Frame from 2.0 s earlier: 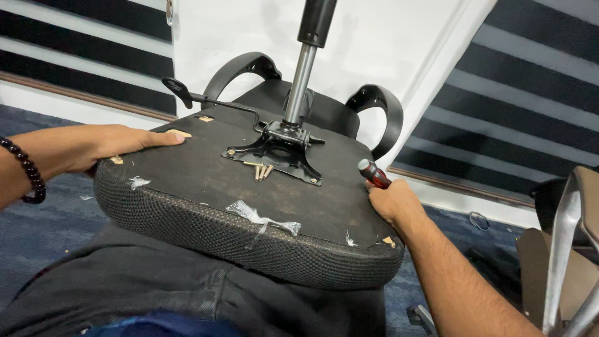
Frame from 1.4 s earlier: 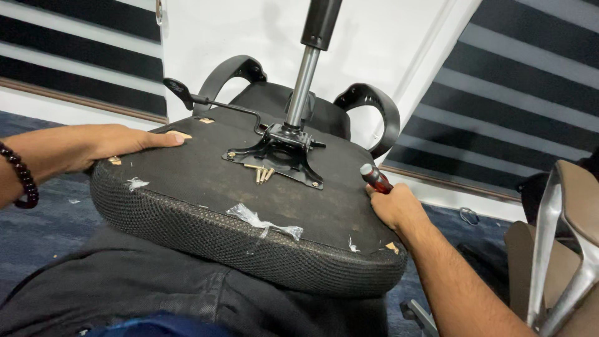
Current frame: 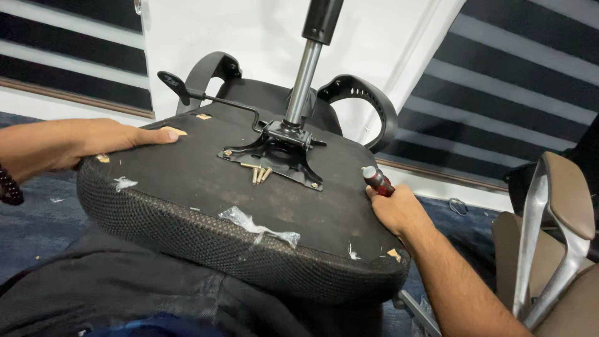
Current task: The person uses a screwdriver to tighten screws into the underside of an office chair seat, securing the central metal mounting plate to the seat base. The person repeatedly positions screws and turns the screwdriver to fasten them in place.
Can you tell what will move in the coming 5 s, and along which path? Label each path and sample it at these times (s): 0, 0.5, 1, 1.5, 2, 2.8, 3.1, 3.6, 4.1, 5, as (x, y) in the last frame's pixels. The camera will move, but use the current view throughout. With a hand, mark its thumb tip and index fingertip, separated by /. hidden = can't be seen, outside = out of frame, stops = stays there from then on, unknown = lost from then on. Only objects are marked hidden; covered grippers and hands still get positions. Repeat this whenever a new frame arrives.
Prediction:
red and black screwdriver: (381, 184) (381, 188) (386, 193) (394, 187) (400, 189) (389, 189) (305, 166) (268, 183) stops
black office chair: (262, 179) (263, 184) (265, 184) (271, 180) (277, 183) (271, 186) stops
left hand: (168, 137)/(140, 157) (174, 143)/(153, 165) (174, 142)/(143, 167) (179, 140)/(151, 154) (181, 138)/(160, 156) (236, 172)/(213, 153) (265, 182)/(256, 154) (246, 185)/(248, 177) (246, 184)/(255, 172) (246, 181)/(255, 168)
right hand: (369, 189)/(387, 201) (367, 192)/(379, 201) (369, 194)/(364, 203) (376, 190)/(373, 198) (383, 193)/(382, 206) (384, 192)/(404, 183) (278, 157)/(287, 161) (236, 177)/(255, 171) (231, 178)/(252, 168) (234, 179)/(256, 170)

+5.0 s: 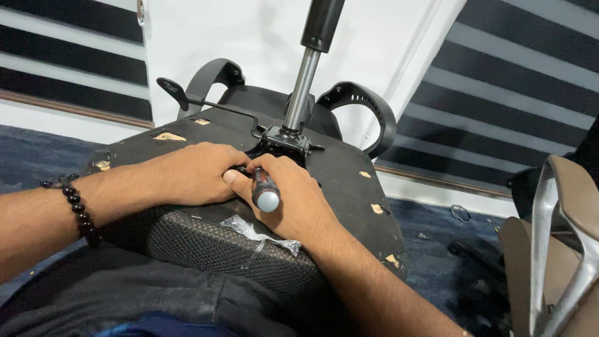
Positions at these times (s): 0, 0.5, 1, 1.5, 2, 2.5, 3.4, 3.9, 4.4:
red and black screwdriver: (261, 183) (262, 184) (269, 177) (315, 155) (313, 146) (319, 117) (294, 118) (285, 106) (272, 102)
left hand: (241, 184)/(250, 171) (239, 181)/(248, 170) (247, 184)/(244, 175) (262, 189)/(246, 167) (246, 176)/(238, 168) (244, 174)/(235, 164) (229, 155)/(229, 158) (234, 157)/(233, 147) (234, 159)/(232, 156)
right hand: (229, 181)/(251, 172) (230, 179)/(250, 172) (235, 167)/(250, 161) (286, 127)/(281, 159) (295, 122)/(287, 147) (312, 86)/(300, 112) (267, 116)/(269, 125) (263, 101)/(273, 108) (251, 98)/(259, 108)

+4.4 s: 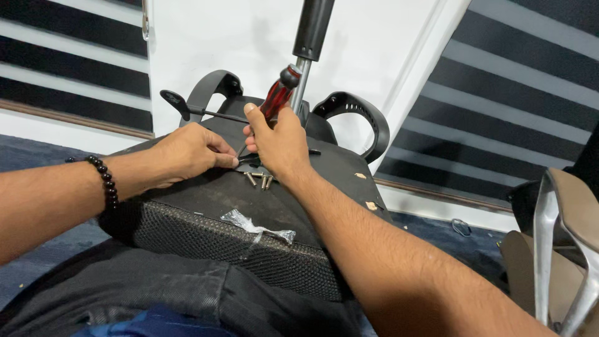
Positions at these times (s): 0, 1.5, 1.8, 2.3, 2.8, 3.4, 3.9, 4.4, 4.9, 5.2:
red and black screwdriver: (271, 109) (221, 88) (235, 89) (245, 94) (248, 97) (240, 95) (256, 99) (239, 95) (236, 98) (242, 98)
left hand: (234, 165)/(232, 161) (238, 156)/(232, 161) (236, 155)/(230, 163) (235, 156)/(235, 156) (234, 161)/(228, 159) (233, 155)/(235, 154) stops
right hand: (250, 105)/(258, 114) (212, 98)/(224, 102) (226, 98)/(234, 99) (237, 128)/(233, 125) (234, 127)/(240, 139) (232, 126)/(233, 132) (235, 130)/(239, 134) (229, 129)/(233, 138) (229, 131)/(229, 133) (233, 130)/(233, 140)

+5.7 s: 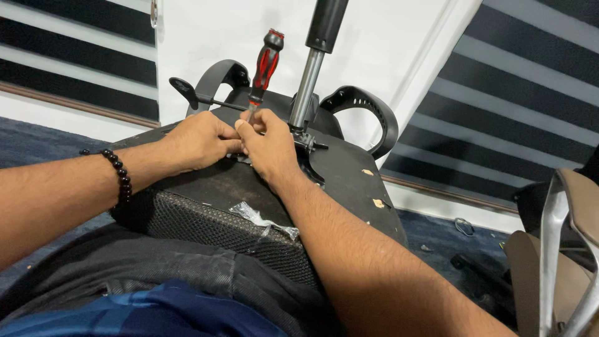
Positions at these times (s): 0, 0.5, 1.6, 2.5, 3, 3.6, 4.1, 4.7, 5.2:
left hand: (245, 145)/(240, 150) (241, 157)/(235, 154) (241, 154)/(238, 147) (237, 153)/(237, 147) (237, 150)/(237, 147) (238, 155)/(235, 146) (240, 146)/(233, 146) stops

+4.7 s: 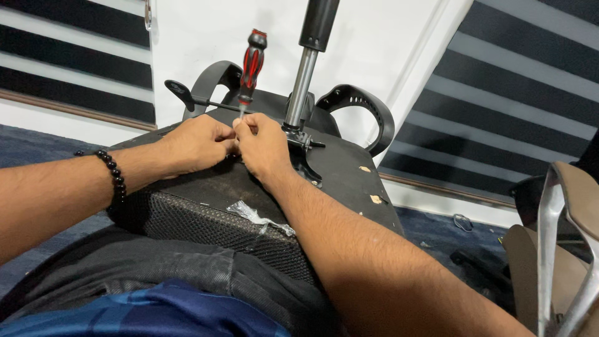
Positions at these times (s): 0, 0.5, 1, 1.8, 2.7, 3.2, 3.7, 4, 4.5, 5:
right hand: (236, 122)/(240, 128) (237, 118)/(239, 133) (234, 123)/(245, 135) (228, 125)/(237, 133) (237, 124)/(245, 132) (237, 123)/(233, 125) (235, 125)/(242, 134) (232, 117)/(240, 124) (246, 81)/(246, 86) (237, 81)/(259, 91)

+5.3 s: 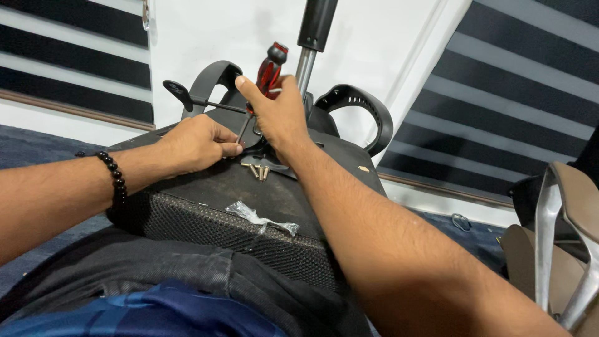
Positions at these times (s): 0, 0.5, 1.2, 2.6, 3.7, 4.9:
red and black screwdriver: (258, 98) (247, 94) (244, 93) (238, 92) (250, 93) (348, 106)
left hand: (240, 150)/(237, 147) (242, 149)/(238, 149) (238, 150)/(237, 150) (239, 142)/(234, 153) (240, 144)/(232, 157) (259, 181)/(272, 168)
right hand: (240, 79)/(265, 90) (246, 53)/(256, 31) (233, 38)/(241, 33) (236, 59)/(236, 22) (245, 75)/(269, 30) (333, 97)/(347, 99)

